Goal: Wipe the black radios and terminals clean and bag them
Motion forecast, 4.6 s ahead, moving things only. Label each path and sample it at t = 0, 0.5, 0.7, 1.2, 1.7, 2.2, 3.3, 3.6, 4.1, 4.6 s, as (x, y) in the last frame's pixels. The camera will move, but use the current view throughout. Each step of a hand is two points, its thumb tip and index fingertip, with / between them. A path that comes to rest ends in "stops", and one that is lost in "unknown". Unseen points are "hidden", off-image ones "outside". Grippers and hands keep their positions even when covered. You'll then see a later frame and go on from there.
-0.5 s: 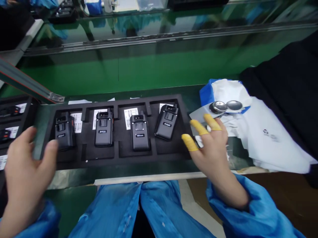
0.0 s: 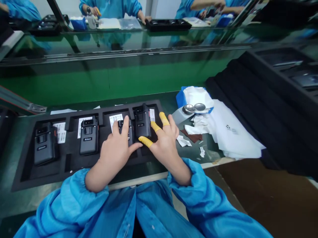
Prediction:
black handheld radio: (125, 131) (120, 127) (121, 127) (105, 128) (111, 130) (111, 127) (111, 127) (110, 128) (113, 116) (116, 117)
black handheld radio: (143, 122) (139, 120) (140, 121) (135, 121) (137, 121) (147, 121) (148, 126) (148, 126) (150, 112) (143, 111)
left hand: (137, 142)/(127, 117) (126, 143)/(123, 117) (125, 136)/(116, 114) (124, 134)/(118, 122) (125, 135)/(119, 123) (119, 136)/(111, 123) (124, 145)/(97, 110) (112, 122)/(112, 115) (112, 115)/(116, 111) (114, 119)/(115, 108)
right hand: (140, 136)/(150, 125) (140, 134)/(143, 119) (138, 134)/(142, 119) (138, 136)/(142, 118) (135, 134)/(146, 116) (148, 129)/(156, 117) (155, 128)/(151, 123) (153, 124)/(152, 121) (152, 114)/(156, 109) (148, 113)/(147, 104)

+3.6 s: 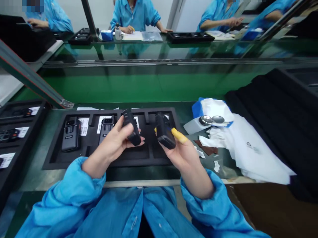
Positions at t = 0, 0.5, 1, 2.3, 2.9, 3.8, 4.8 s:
black handheld radio: (71, 135) (71, 135) (71, 135) (56, 135) (67, 136) (63, 142) (73, 142)
black handheld radio: (106, 130) (106, 130) (106, 130) (79, 139) (86, 136) (69, 146) (99, 142)
black handheld radio: (132, 128) (134, 118) stops
black handheld radio: (165, 131) (168, 118) (159, 117) stops
left hand: (136, 122)/(131, 116) (133, 117)/(137, 114) (133, 121)/(134, 111) (57, 142)/(69, 138) (76, 150)/(72, 132) (58, 146)/(68, 135) (80, 142)/(70, 137)
right hand: (169, 130)/(168, 127) (170, 120)/(174, 116) (163, 119)/(163, 111) (84, 152)/(97, 131) (99, 142)/(99, 131) (98, 140)/(104, 133) (112, 148)/(117, 136)

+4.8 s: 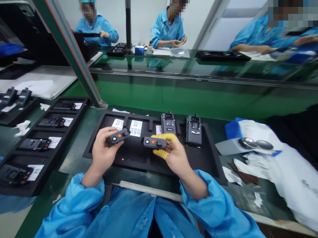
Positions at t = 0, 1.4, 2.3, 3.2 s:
black handheld radio: (117, 138) (124, 138) (128, 138) (116, 118)
black handheld radio: (155, 143) (160, 143) (155, 141) (139, 122)
left hand: (123, 139)/(116, 133) (127, 151)/(119, 119) (127, 132)/(130, 123) (113, 112)/(113, 113)
right hand: (152, 151)/(159, 140) (160, 148)/(164, 135) (160, 136)/(158, 137) (138, 127)/(145, 115)

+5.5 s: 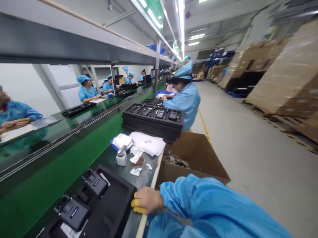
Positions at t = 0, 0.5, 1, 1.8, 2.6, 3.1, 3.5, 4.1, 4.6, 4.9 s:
small white wipe: (136, 171) (136, 171) (136, 171) (135, 173) (124, 225) (119, 200) (108, 211) (114, 210) (123, 153) (123, 154)
right hand: (131, 211)/(132, 206) (131, 213)/(131, 207) (139, 162)/(134, 163) (137, 169)/(133, 169) (118, 200)/(112, 214) (110, 203)/(112, 197) (106, 219)/(99, 205) (118, 212)/(111, 222) (124, 152)/(122, 154) (124, 156)/(126, 158)

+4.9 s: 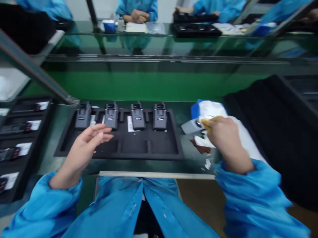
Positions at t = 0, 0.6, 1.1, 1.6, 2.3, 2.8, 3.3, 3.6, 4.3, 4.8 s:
black handheld radio: (83, 116) (87, 114) (91, 132) (91, 133) (91, 133) (92, 133) (90, 134) (90, 132) (87, 115) (84, 116)
small white wipe: (203, 122) (179, 111) (103, 121) (88, 126) (93, 120) (91, 125) (89, 125) (99, 125) (136, 134) (136, 134)
left hand: (105, 130)/(105, 125) (92, 118)/(78, 101) (91, 139)/(91, 122) (93, 138)/(92, 122) (91, 139)/(92, 122) (95, 137)/(94, 123) (95, 138)/(93, 123) (93, 139)/(93, 123) (95, 112)/(83, 107) (120, 120)/(107, 101)
right hand: (207, 126)/(203, 130) (183, 118)/(180, 113) (114, 123)/(102, 122) (95, 125)/(88, 131) (99, 120)/(91, 125) (97, 127)/(95, 133) (97, 127)/(91, 133) (108, 128)/(104, 133) (143, 139)/(137, 142) (144, 140)/(138, 141)

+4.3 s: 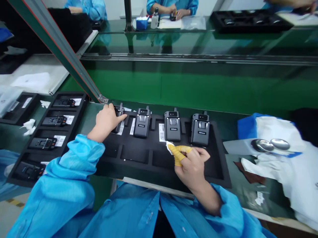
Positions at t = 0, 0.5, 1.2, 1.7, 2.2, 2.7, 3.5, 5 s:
black handheld radio: (142, 124) (145, 121) (147, 146) (147, 147) (147, 149) (147, 149) (145, 150) (139, 123)
small white wipe: (170, 147) (170, 147) (147, 135) (148, 138) (149, 140) (158, 134) (149, 141) (243, 151)
left hand: (125, 115)/(113, 108) (150, 126)/(139, 104) (147, 151)/(153, 137) (147, 152)/(152, 138) (149, 153)/(154, 140) (146, 154)/(153, 140) (148, 153)/(152, 141) (150, 115)/(136, 100)
right hand: (180, 155)/(172, 156) (181, 156)/(173, 156) (161, 141)/(147, 141) (165, 141)/(152, 143) (165, 144)/(153, 147) (171, 141)/(163, 148) (158, 150)/(149, 152) (258, 167)/(249, 166)

